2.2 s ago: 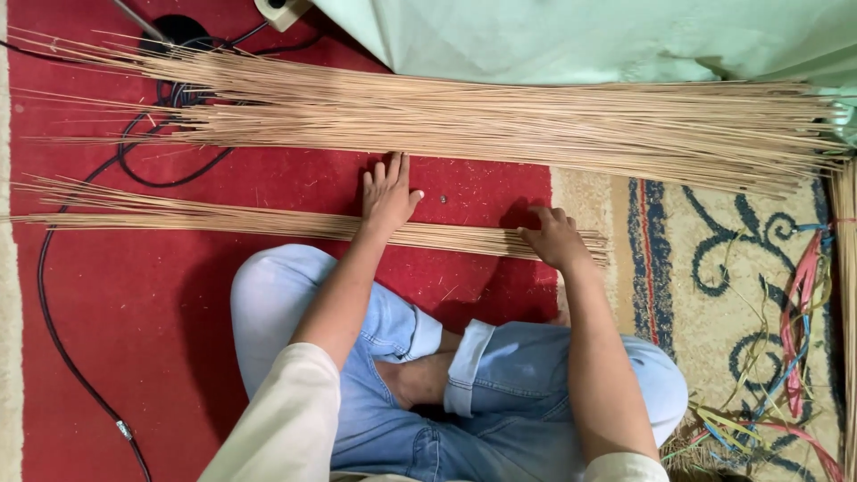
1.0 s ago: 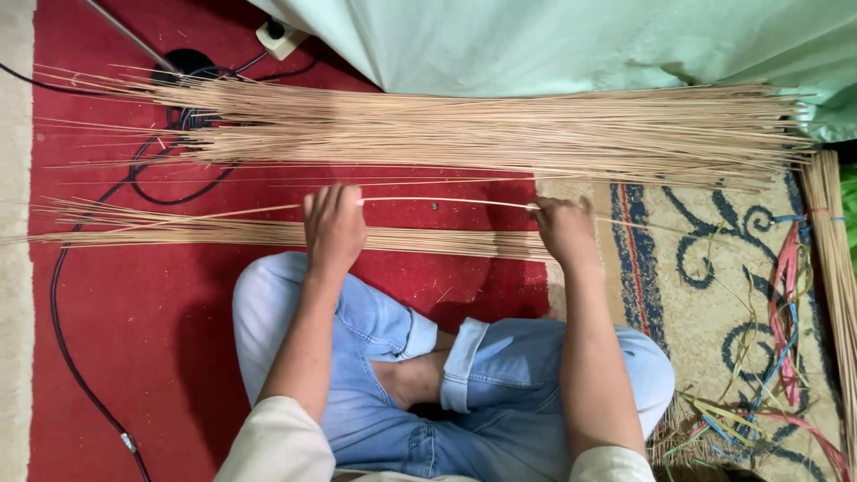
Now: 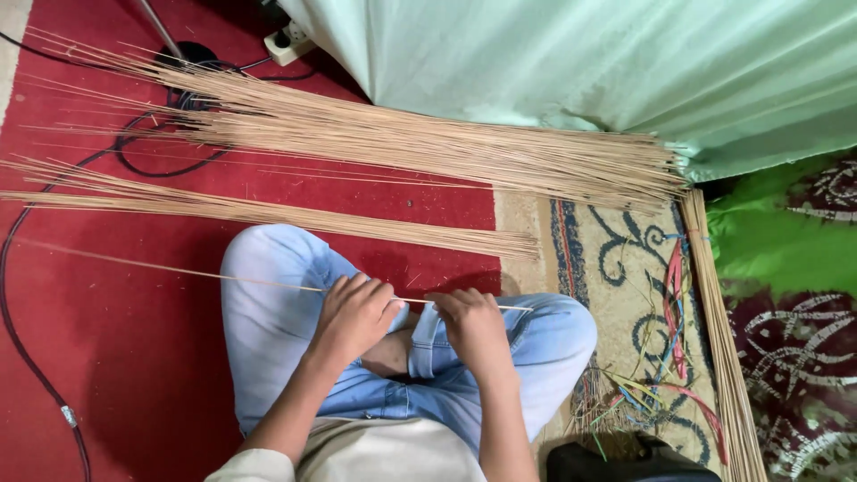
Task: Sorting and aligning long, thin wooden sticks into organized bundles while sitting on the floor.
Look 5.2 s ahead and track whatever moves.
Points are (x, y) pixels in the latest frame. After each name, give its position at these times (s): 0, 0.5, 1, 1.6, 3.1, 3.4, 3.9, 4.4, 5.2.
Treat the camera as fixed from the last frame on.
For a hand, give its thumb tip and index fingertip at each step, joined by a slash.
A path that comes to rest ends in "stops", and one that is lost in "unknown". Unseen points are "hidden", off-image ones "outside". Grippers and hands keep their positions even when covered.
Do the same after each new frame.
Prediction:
single thin wooden stick: (274, 284) (361, 289) (382, 290) (274, 275) (334, 268) (384, 281) (464, 280) (371, 275) (233, 280)
left hand: (404, 296)/(383, 305) (378, 289)/(363, 298) (383, 287)/(373, 300) (359, 277)/(351, 286) (385, 272)/(363, 278) (412, 280)/(394, 290) (359, 266)/(335, 281) (393, 274)/(377, 282) (383, 271)/(369, 279)
right hand: (439, 310)/(428, 304) (491, 309)/(485, 298) (489, 305)/(488, 307) (512, 307)/(522, 312) (501, 300)/(506, 301) (475, 298)/(481, 303) (523, 295)/(526, 295) (494, 294)/(499, 297) (489, 278)/(508, 263)

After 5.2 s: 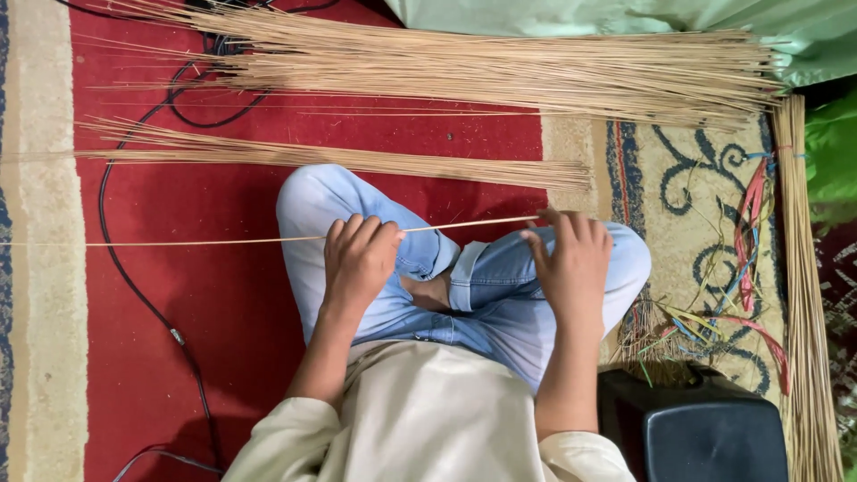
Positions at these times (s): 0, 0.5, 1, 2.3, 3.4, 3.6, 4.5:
single thin wooden stick: (254, 241) (327, 222) (445, 222) hidden hidden hidden hidden
small bundle of thin wooden sticks: (335, 159) (335, 159) (335, 159) (322, 185) (326, 186) (329, 178) (324, 177)
left hand: (405, 227)/(392, 236) (351, 218)/(340, 227) (385, 221)/(370, 232) (395, 183)/(390, 185) (399, 201)/(395, 196) (394, 188)/(385, 185) (390, 178)/(382, 179)
right hand: (521, 231)/(542, 214) (573, 253)/(576, 258) (546, 247)/(548, 243) (521, 203)/(522, 196) (518, 215)/(525, 195) (542, 208)/(554, 192) (634, 175)/(612, 174)

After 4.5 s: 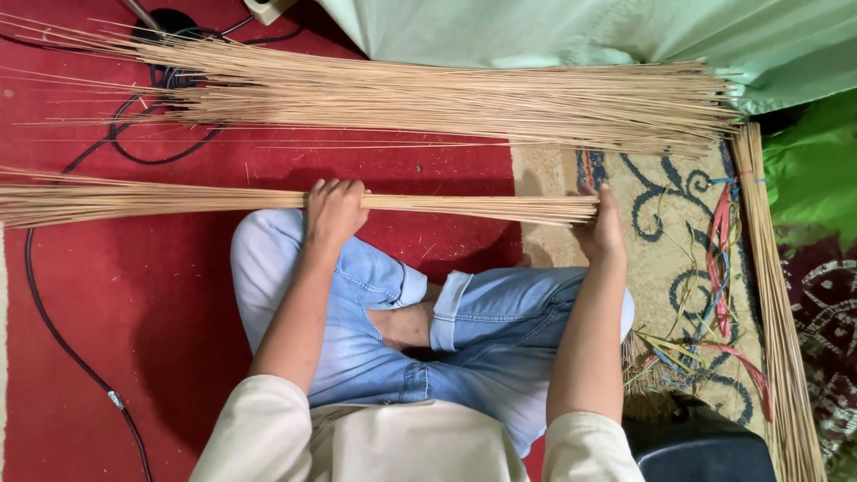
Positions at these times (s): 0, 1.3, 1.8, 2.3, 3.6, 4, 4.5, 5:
left hand: (364, 196)/(356, 197) (390, 223)/(387, 217) (381, 218)/(387, 206) (378, 214)/(383, 204) stops
right hand: (607, 182)/(585, 181) (492, 237)/(501, 226) (496, 229)/(505, 222) (505, 227)/(504, 215) (506, 228)/(504, 219) (499, 230)/(501, 220) stops

